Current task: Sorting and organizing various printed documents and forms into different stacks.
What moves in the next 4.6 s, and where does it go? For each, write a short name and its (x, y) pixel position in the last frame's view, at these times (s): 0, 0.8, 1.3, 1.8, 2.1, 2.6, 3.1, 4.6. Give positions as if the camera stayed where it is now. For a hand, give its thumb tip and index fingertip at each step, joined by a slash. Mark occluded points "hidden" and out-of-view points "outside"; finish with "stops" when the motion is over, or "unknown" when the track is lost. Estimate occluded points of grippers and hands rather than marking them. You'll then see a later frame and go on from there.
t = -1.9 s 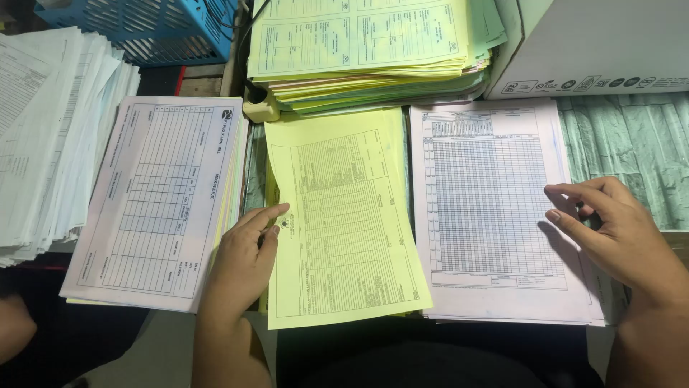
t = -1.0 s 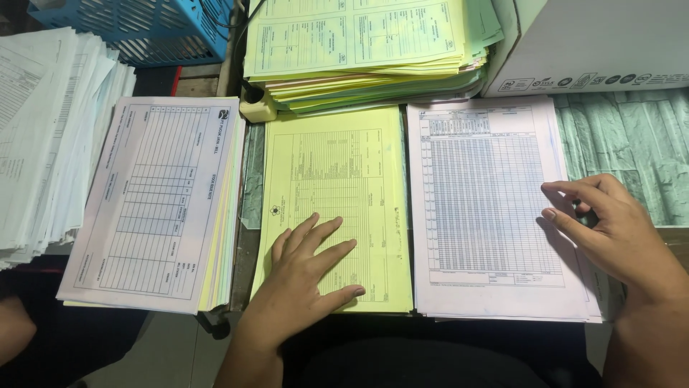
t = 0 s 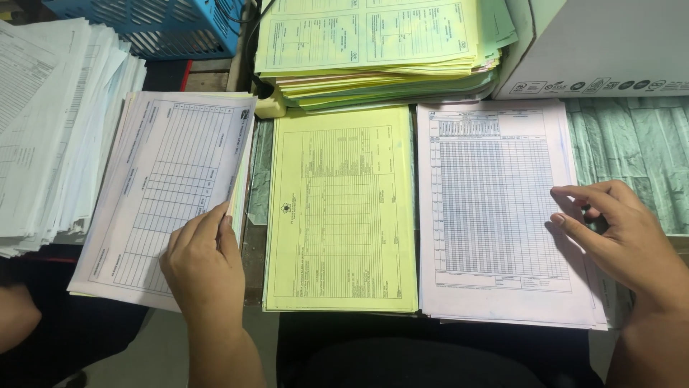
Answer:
pink lined table form with logo: (167, 197) (259, 175) (348, 210) (492, 273) (515, 197) (510, 210) (506, 212) (501, 207)
left hand: (223, 221)/(225, 206) (309, 258)/(318, 259) (326, 282)/(334, 275) (364, 279)/(356, 279) (311, 239)/(313, 229) (307, 233)/(309, 222) (307, 233)/(309, 222) (264, 217)/(257, 205)
right hand: (558, 221)/(555, 193) (584, 210)/(582, 184) (527, 260)/(520, 198) (590, 275)/(607, 256) (593, 270)/(598, 262) (576, 279)/(583, 276) (568, 348)/(567, 293) (491, 327)/(485, 268)

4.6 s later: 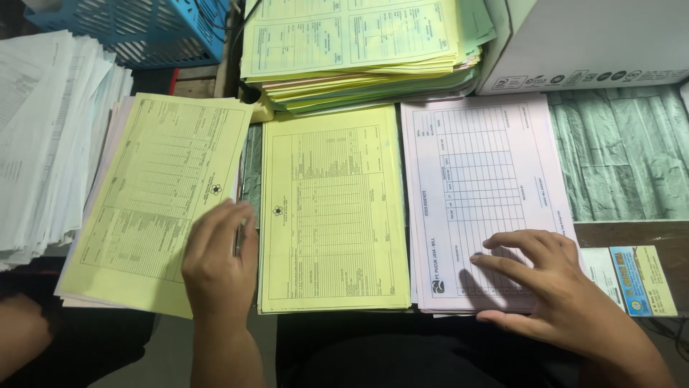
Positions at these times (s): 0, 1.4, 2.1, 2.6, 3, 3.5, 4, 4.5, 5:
yellow form with round emblem: (162, 203) (350, 265) (332, 218) stops
pink dense grid form: hidden (156, 205) (156, 205) (156, 205) (156, 205) (154, 210) (151, 204) (316, 242) (435, 253)
left hand: (254, 222)/(246, 211) (273, 247)/(292, 239) (272, 231)/(272, 205) (281, 232)/(272, 197) (282, 229)/(272, 193) (213, 217)/(215, 204) (209, 213)/(198, 199) (330, 319)/(335, 349) (353, 263)/(368, 275)
right hand: (484, 321)/(476, 263) (599, 170)/(603, 149) (588, 175)/(591, 157) (583, 179)/(587, 159) (583, 182)/(586, 163) (588, 179)/(591, 160) (589, 178)/(591, 159) (592, 214)/(549, 175) (503, 234)/(469, 247)

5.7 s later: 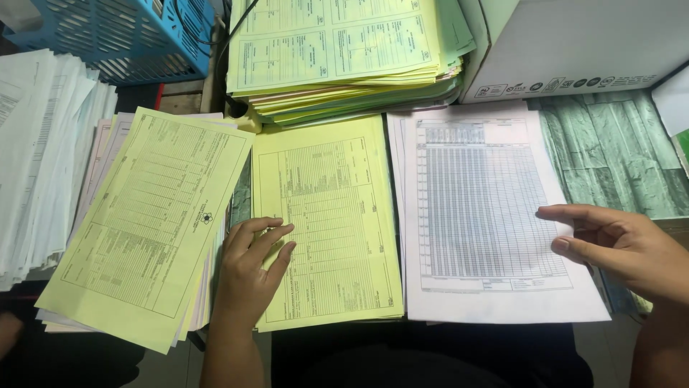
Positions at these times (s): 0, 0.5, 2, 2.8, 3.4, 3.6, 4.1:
yellow form with round emblem: (151, 226) (151, 226) (329, 220) (327, 208) (324, 218) stops
left hand: (290, 245)/(291, 228) (288, 239)/(288, 225) (286, 269)/(290, 261) (263, 256)/(266, 250) (258, 268)/(268, 238) (262, 268)/(265, 235) (256, 262)/(253, 223)
right hand: (559, 246)/(540, 214) (560, 214)/(560, 175) (574, 150)/(555, 144) (565, 156)/(547, 152) (558, 162)/(546, 154) stops

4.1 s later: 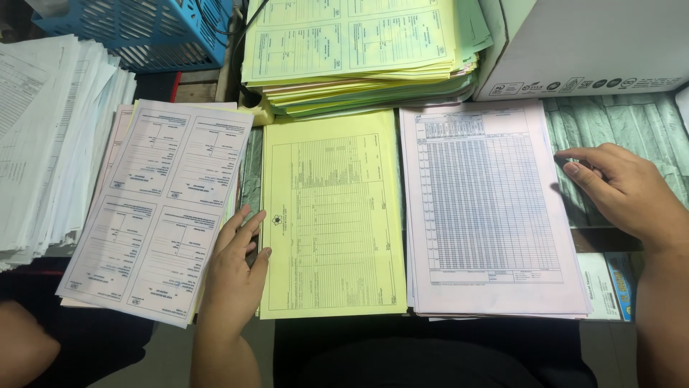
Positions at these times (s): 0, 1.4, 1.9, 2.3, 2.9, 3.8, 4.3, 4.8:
pink four-panel form: (160, 210) (153, 214) (352, 237) (419, 267) (495, 213) (492, 206) stops
yellow form with round emblem: hidden (148, 209) (148, 209) (148, 209) (148, 209) (148, 209) (150, 208) (335, 166)
left hand: (265, 251)/(263, 213) (212, 221)/(208, 217) (372, 335)/(379, 347) (350, 305)/(354, 304) (299, 247)/(296, 234) (261, 229)/(243, 218) (223, 215)/(217, 196) (326, 253)/(344, 240)
right hand: (571, 166)/(559, 157) (572, 166)/(561, 159) (558, 222)/(535, 176) (578, 253)/(531, 255) (606, 329)/(596, 280) (597, 276)/(595, 215) (600, 206)/(580, 151) (604, 133)/(575, 115)

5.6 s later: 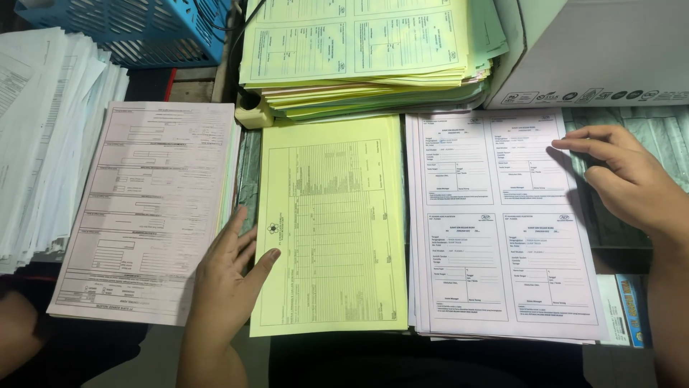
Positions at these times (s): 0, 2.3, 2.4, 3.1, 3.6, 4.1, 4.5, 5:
pink multi-section form: (149, 210) (149, 210) (149, 210) (150, 214) (359, 249) (489, 267) (514, 229) (499, 228)
left hand: (274, 254)/(240, 206) (273, 251)/(264, 230) (251, 246)/(232, 224) (203, 234)/(200, 218) (354, 264)/(351, 273) (325, 244)/(342, 228) (292, 249)/(293, 228) (285, 237)/(287, 225)
right hand: (598, 170)/(557, 147) (675, 220)/(628, 206) (612, 159)/(607, 171) (587, 154)/(577, 159) (582, 155)/(512, 149) (519, 222)/(499, 212) (551, 217)/(547, 177) (541, 187)/(553, 154)

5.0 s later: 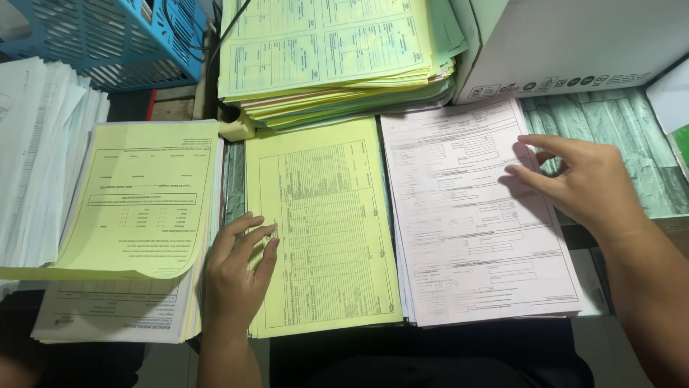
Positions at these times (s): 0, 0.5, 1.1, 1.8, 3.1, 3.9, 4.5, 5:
yellow company letterhead form: (135, 210) (135, 210) (117, 244) (318, 261) (321, 227) stops
left hand: (271, 241)/(272, 230) (228, 251)/(208, 229) (178, 261)/(175, 243) (243, 243)/(259, 224) (290, 253)/(257, 209) (298, 249)/(267, 203) (374, 296)/(374, 272) (428, 307)/(393, 271)
right hand: (511, 171)/(520, 139) (506, 184)/(504, 167) (508, 188)/(503, 167) (510, 185)/(503, 167) (526, 190)/(542, 145) (518, 174)/(541, 147) (532, 127)/(565, 158) (528, 142)/(562, 168)

